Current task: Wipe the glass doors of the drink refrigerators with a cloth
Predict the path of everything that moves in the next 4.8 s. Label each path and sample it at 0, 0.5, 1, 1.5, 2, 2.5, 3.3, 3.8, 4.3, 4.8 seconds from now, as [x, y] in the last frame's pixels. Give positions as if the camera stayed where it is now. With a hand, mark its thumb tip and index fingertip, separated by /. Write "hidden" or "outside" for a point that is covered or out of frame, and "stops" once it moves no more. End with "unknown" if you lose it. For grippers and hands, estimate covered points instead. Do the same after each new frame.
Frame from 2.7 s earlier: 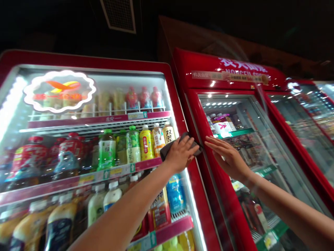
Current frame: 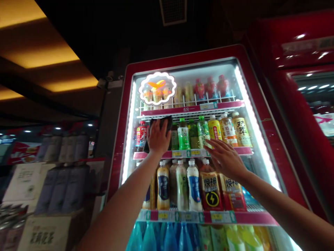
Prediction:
dark gray cleaning cloth: [158, 131] [155, 134] [142, 133] [131, 130] [128, 179] [127, 187] [132, 142] [159, 153] [200, 149] [204, 127]
left hand: [170, 132]/[167, 122] [166, 135]/[163, 124] [152, 134]/[149, 125] [142, 129]/[139, 120] [139, 174]/[132, 162] [138, 185]/[133, 171] [140, 148]/[139, 136] [170, 160]/[174, 148] [212, 161]/[219, 149] [218, 128]/[216, 117]
right hand: [212, 156]/[202, 148] [197, 163]/[189, 158] [183, 165]/[175, 160] [179, 168]/[171, 164] [181, 170]/[171, 166] [181, 169]/[170, 165] [180, 167]/[171, 163] [212, 163]/[202, 161] [248, 164]/[237, 162] [277, 164]/[261, 157]

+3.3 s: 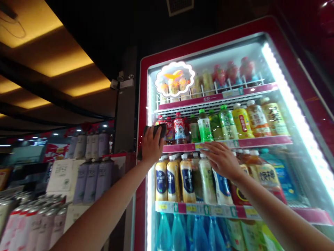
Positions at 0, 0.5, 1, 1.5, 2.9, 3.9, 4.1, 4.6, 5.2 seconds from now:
dark gray cleaning cloth: [154, 133] [184, 143] [229, 137] [232, 114] [307, 118] [279, 153] [242, 126] [230, 137] [196, 137]
left hand: [162, 138]/[160, 127] [195, 150]/[199, 137] [244, 149]/[252, 137] [250, 113]/[246, 101] outside [310, 167]/[314, 151] [258, 130]/[254, 116] [246, 146]/[247, 131] [209, 139]/[204, 127]
right hand: [208, 156]/[198, 153] [248, 151]/[235, 149] [293, 151]/[276, 150] outside/[310, 143] outside outside/[315, 133] [321, 149]/[301, 136] [306, 155]/[287, 140] [251, 162]/[233, 151]

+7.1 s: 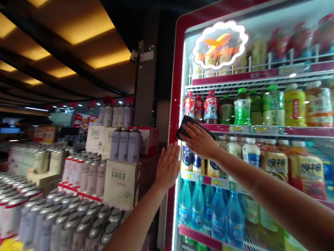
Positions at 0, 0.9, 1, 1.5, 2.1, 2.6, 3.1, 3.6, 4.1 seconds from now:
dark gray cleaning cloth: [193, 130] [187, 113] [187, 116] [203, 109] [248, 113] [259, 119] [302, 137] [313, 157] [326, 153]
left hand: [178, 161]/[180, 147] [172, 165]/[169, 150] [170, 165]/[166, 151] [170, 167]/[170, 153] [172, 164]/[173, 151] [188, 167]/[193, 152] [231, 163]/[234, 145] [254, 164]/[258, 146] [279, 167]/[289, 146]
right hand: [187, 144]/[181, 135] [183, 124]/[176, 118] [180, 128]/[173, 122] [196, 120]/[191, 111] [232, 121]/[232, 108] [250, 131]/[244, 118] [290, 149]/[281, 135] [309, 177]/[294, 163] [321, 172]/[307, 157]

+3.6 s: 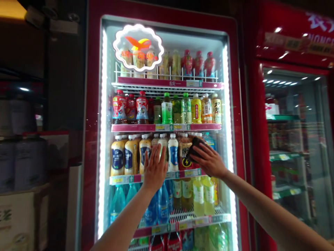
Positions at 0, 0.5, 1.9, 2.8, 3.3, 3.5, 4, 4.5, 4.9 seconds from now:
dark gray cleaning cloth: [198, 149] [204, 146] [238, 123] [233, 163] [211, 159] [230, 140] [209, 157] [188, 164] [165, 145]
left hand: [167, 162]/[165, 148] [181, 160]/[183, 145] [208, 163]/[210, 147] [208, 164]/[209, 148] [186, 168]/[189, 152] [168, 170]/[171, 155] [163, 173]/[163, 158] [158, 178]/[159, 163] [133, 182]/[133, 166]
right hand: [197, 163]/[189, 155] [202, 157]/[195, 149] [231, 127]/[230, 116] [233, 173]/[224, 167] [212, 171]/[204, 164] [223, 144]/[223, 133] [206, 165]/[200, 156] [188, 174]/[177, 168] [161, 154]/[154, 142]

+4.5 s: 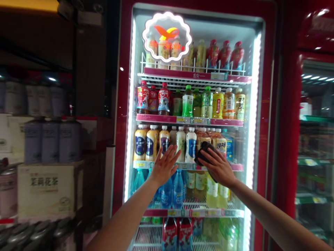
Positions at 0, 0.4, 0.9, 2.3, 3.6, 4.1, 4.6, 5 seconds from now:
dark gray cleaning cloth: [207, 155] [187, 135] [181, 125] [124, 157] [125, 221] [137, 146] [136, 172] [138, 172]
left hand: [178, 165]/[180, 151] [155, 166]/[158, 151] [133, 168]/[139, 155] [112, 199]/[103, 178] outside/[108, 228] [118, 188]/[110, 170] [114, 213]/[112, 193] [118, 210]/[115, 191]
right hand: [207, 164]/[197, 158] [182, 143]/[177, 131] [173, 132]/[173, 120] [117, 167]/[104, 161] [112, 236]/[101, 235] [128, 156]/[120, 148] [128, 188]/[116, 183] [134, 187]/[123, 180]

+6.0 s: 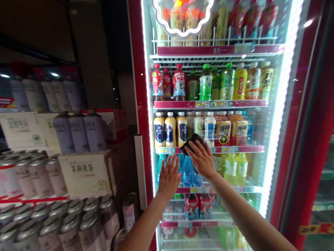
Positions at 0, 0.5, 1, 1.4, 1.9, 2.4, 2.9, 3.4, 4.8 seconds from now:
dark gray cleaning cloth: [194, 147] [221, 148] [243, 146] [251, 151] [283, 157] [283, 168] [280, 170] [268, 169] [209, 191]
left hand: [181, 173]/[179, 158] [198, 168]/[197, 154] [213, 167]/[216, 153] [223, 169]/[229, 156] unknown
right hand: [192, 157]/[186, 148] [217, 157]/[212, 148] [238, 155]/[235, 145] [248, 158]/[243, 148] [273, 160]/[276, 149] [274, 173]/[274, 162] [269, 175]/[273, 163] [261, 176]/[262, 165] [209, 200]/[199, 191]

